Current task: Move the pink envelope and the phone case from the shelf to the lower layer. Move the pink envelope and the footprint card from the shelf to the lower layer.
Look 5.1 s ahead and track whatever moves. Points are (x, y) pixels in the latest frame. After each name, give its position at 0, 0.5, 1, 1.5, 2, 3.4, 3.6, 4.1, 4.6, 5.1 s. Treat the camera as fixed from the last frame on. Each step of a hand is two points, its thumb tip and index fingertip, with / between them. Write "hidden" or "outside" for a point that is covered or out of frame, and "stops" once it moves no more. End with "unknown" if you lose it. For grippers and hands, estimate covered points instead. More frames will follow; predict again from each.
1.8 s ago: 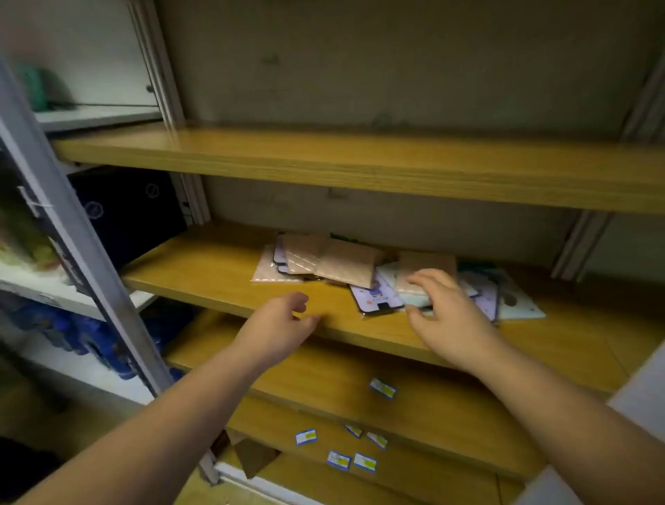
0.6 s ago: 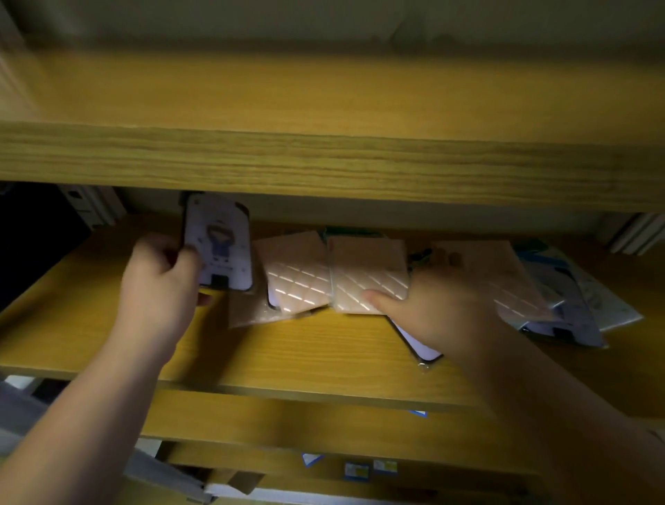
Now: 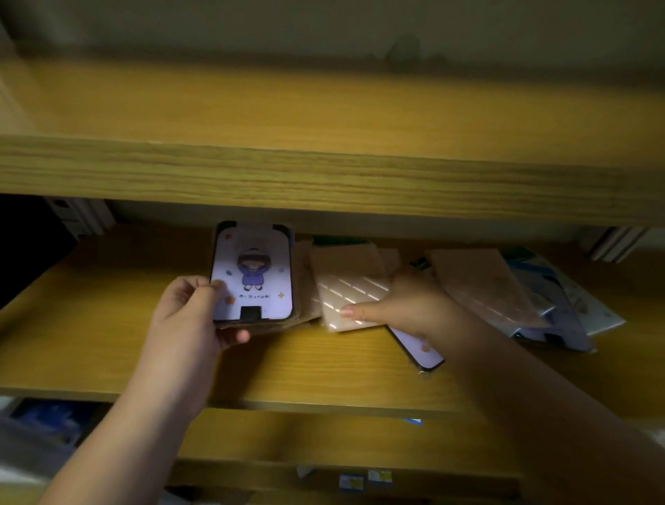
purple cartoon phone case: (253, 272) (290, 290) (474, 391) outside outside outside stops
pink quilted envelope: (350, 286) (416, 269) outside outside outside outside outside stops
left hand: (217, 282)/(215, 287) (266, 296)/(271, 293) (528, 452)/(518, 424) outside outside outside outside outside outside outside
right hand: (340, 311)/(376, 298) (438, 273)/(436, 268) outside unknown

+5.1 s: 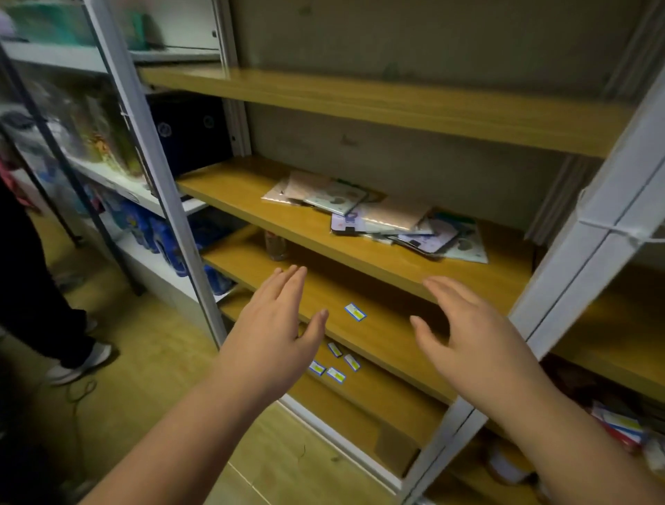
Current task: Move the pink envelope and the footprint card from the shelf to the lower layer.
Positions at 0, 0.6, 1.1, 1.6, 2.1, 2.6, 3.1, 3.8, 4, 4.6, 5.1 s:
pink quilted envelope: (304, 185) (304, 185) (304, 185) (291, 178) (275, 170) (280, 169) (308, 185) (445, 311) (571, 367) outside outside
BEAR footprint card: (336, 198) (336, 198) (336, 198) (336, 198) (332, 195) (331, 190) (381, 202) (589, 391) outside outside outside
left hand: (328, 306)/(303, 251) (295, 220)/(284, 193) (300, 185)/(284, 188) (284, 177)/(282, 178) (264, 170)/(263, 170) (269, 170)/(268, 169) (298, 182)/(299, 183) (414, 294)/(419, 290) (528, 341)/(528, 326) outside outside
right hand: (411, 316)/(417, 268) (344, 221)/(352, 199) (338, 209)/(352, 193) (330, 202)/(342, 203) (314, 197)/(345, 208) (339, 191)/(339, 195) (397, 208)/(392, 207) outside/(618, 427) outside outside outside

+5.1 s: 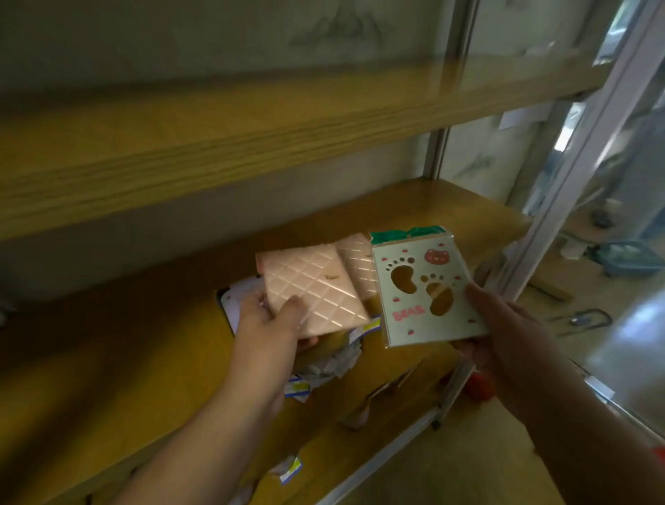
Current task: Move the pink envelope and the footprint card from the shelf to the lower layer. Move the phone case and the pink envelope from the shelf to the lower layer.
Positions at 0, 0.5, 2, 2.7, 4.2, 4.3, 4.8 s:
pink quilted envelope: (312, 289) (359, 260) (352, 260) stops
BEAR footprint card: (426, 286) (462, 238) (447, 228) stops
left hand: (295, 297)/(285, 285) (362, 261)/(342, 249) (345, 315)/(307, 281) unknown
right hand: (470, 293)/(449, 297) (492, 232)/(479, 238) (388, 269)/(373, 250) outside unknown

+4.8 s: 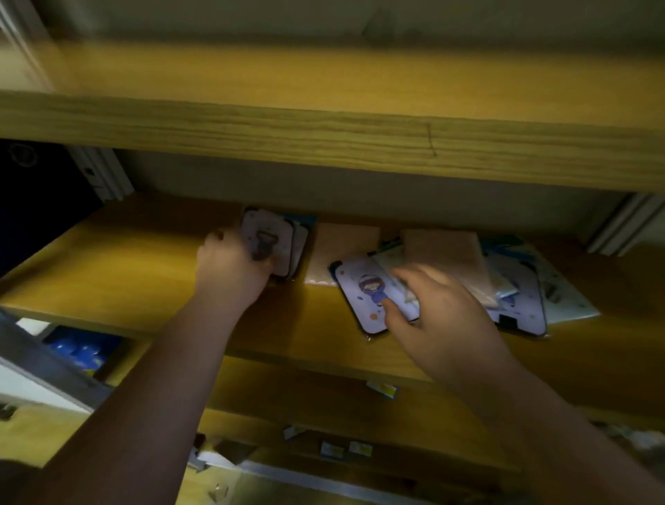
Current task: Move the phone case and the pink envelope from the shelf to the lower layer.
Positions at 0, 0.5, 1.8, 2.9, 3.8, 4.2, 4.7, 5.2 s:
purple cartoon phone case: (266, 243) (313, 247) (496, 373) outside outside outside outside outside
pink quilted envelope: (449, 262) (442, 264) outside outside outside outside outside outside
left hand: (272, 258)/(240, 238) (301, 254)/(299, 234) (506, 406)/(497, 377) outside outside outside outside outside
right hand: (388, 302)/(394, 270) (447, 278)/(490, 276) outside outside outside outside outside outside

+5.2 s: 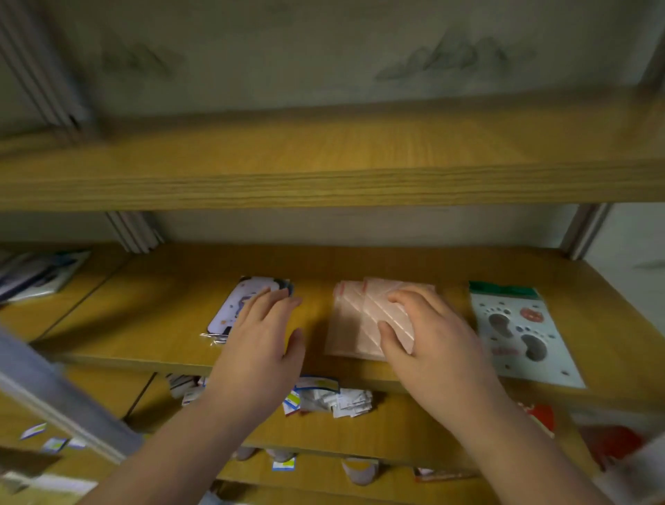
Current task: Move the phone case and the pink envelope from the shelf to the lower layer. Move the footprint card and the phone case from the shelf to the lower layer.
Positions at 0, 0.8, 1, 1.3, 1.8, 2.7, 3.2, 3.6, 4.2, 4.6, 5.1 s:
left hand: (298, 333)/(298, 300) outside outside outside outside outside outside outside outside outside outside
right hand: (382, 327)/(386, 299) (39, 360)/(58, 319) outside outside outside outside outside outside outside outside outside

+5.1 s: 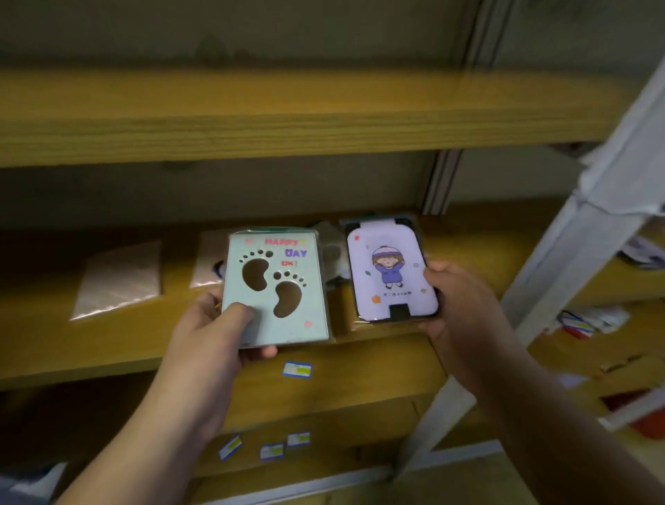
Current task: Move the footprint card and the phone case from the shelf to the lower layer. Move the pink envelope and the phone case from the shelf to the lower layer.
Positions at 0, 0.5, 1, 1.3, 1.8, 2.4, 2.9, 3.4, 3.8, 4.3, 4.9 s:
HAPPY DAY footprint card: (275, 286) (549, 347) outside outside (632, 226) outside outside outside outside outside hidden
purple cartoon phone case: (390, 269) outside outside outside (637, 233) (631, 237) stops
left hand: (251, 302)/(248, 284) (539, 375)/(533, 344) outside (657, 269)/(648, 252) (623, 232)/(627, 217) outside outside outside outside outside outside/(653, 306)
right hand: (395, 286)/(409, 274) outside outside outside (657, 229)/(659, 240) outside outside outside outside outside outside

